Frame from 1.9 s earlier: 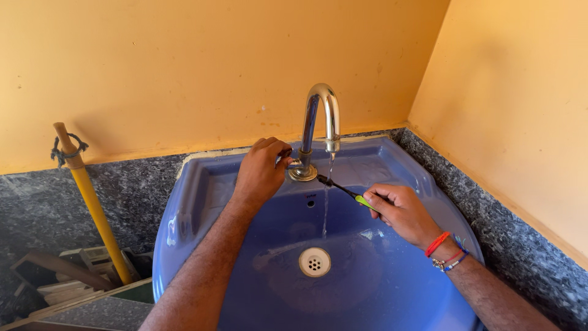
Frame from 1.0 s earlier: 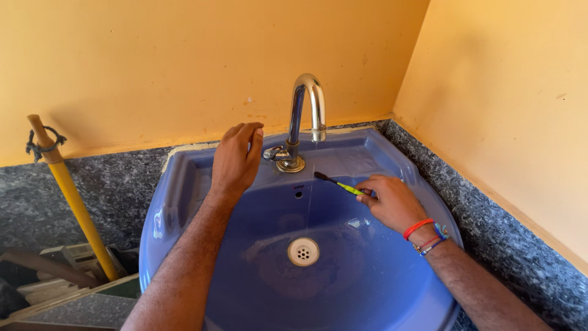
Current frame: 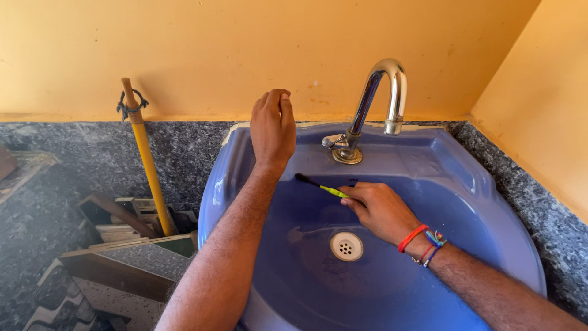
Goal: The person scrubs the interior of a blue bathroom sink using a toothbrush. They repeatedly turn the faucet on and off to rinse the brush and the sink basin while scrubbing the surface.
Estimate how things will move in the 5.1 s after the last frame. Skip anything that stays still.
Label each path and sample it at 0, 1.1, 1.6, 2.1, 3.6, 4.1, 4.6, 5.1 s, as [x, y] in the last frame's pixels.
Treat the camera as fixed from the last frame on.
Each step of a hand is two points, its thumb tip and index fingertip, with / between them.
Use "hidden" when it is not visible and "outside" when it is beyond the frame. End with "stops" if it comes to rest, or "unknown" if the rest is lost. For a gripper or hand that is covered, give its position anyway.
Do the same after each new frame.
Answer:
green and black toothbrush: [335, 192] [364, 177] [370, 183] [375, 203] [346, 197] [329, 215] [333, 214] [326, 195]
left hand: [284, 96]/[287, 96] [294, 99]/[296, 101] [295, 101]/[297, 103] [296, 102]/[298, 103] [299, 103]/[302, 108] [297, 103]/[299, 108] [291, 100]/[296, 108] [296, 106]/[300, 115]
right hand: [344, 202]/[340, 193] [383, 180]/[378, 177] [386, 189]/[382, 184] [388, 206]/[385, 199] [361, 201]/[359, 195] [341, 218]/[343, 213] [348, 216]/[346, 213] [338, 201]/[340, 197]

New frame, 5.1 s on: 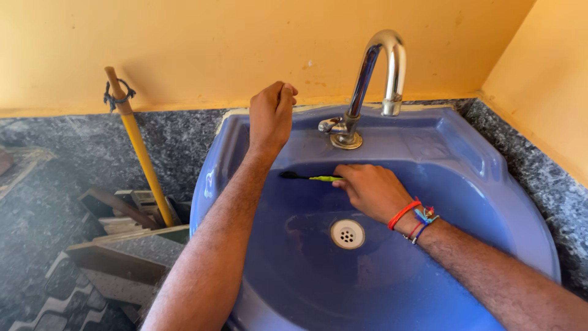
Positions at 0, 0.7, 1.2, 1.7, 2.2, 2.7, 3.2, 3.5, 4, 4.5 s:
green and black toothbrush: [324, 178] [315, 214] [314, 210] [295, 209] [288, 231] [309, 206] [321, 257] [326, 264] [320, 239] [328, 196]
left hand: [287, 84]/[293, 94] [283, 78]/[291, 91] [276, 73]/[287, 87] [269, 69]/[284, 83] [269, 71]/[284, 84] [273, 74]/[288, 88] stops
right hand: [337, 184]/[340, 179] [328, 219]/[327, 217] [322, 214]/[327, 218] [307, 216]/[304, 213] [300, 235]/[303, 238] [319, 212]/[324, 216] [331, 264]/[344, 272] [343, 273]/[352, 278] [333, 242]/[331, 241] [339, 198]/[344, 195]

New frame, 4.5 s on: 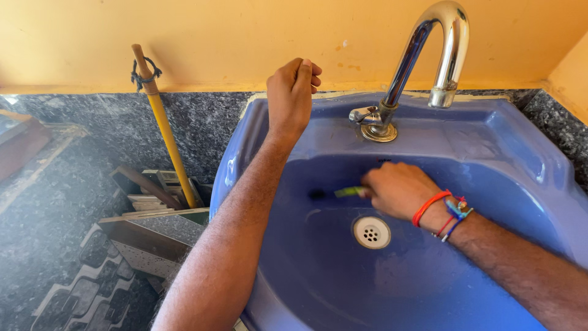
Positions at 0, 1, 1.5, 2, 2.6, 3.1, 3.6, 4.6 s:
green and black toothbrush: [352, 191] [416, 181] [377, 155] [366, 162] [359, 226] [347, 284] [365, 283] [421, 311]
left hand: [306, 59]/[317, 75] [308, 60]/[319, 76] [306, 59]/[316, 75] [305, 59]/[317, 75] [305, 62]/[315, 77] [306, 62]/[317, 78] [308, 65]/[319, 79] [327, 71]/[332, 85]
right hand: [364, 194]/[369, 192] [424, 181]/[435, 168] [389, 161]/[393, 157] [381, 166]/[390, 165] [372, 239]/[379, 236] [359, 292]/[385, 300] [378, 289]/[407, 297] [435, 320]/[438, 322]

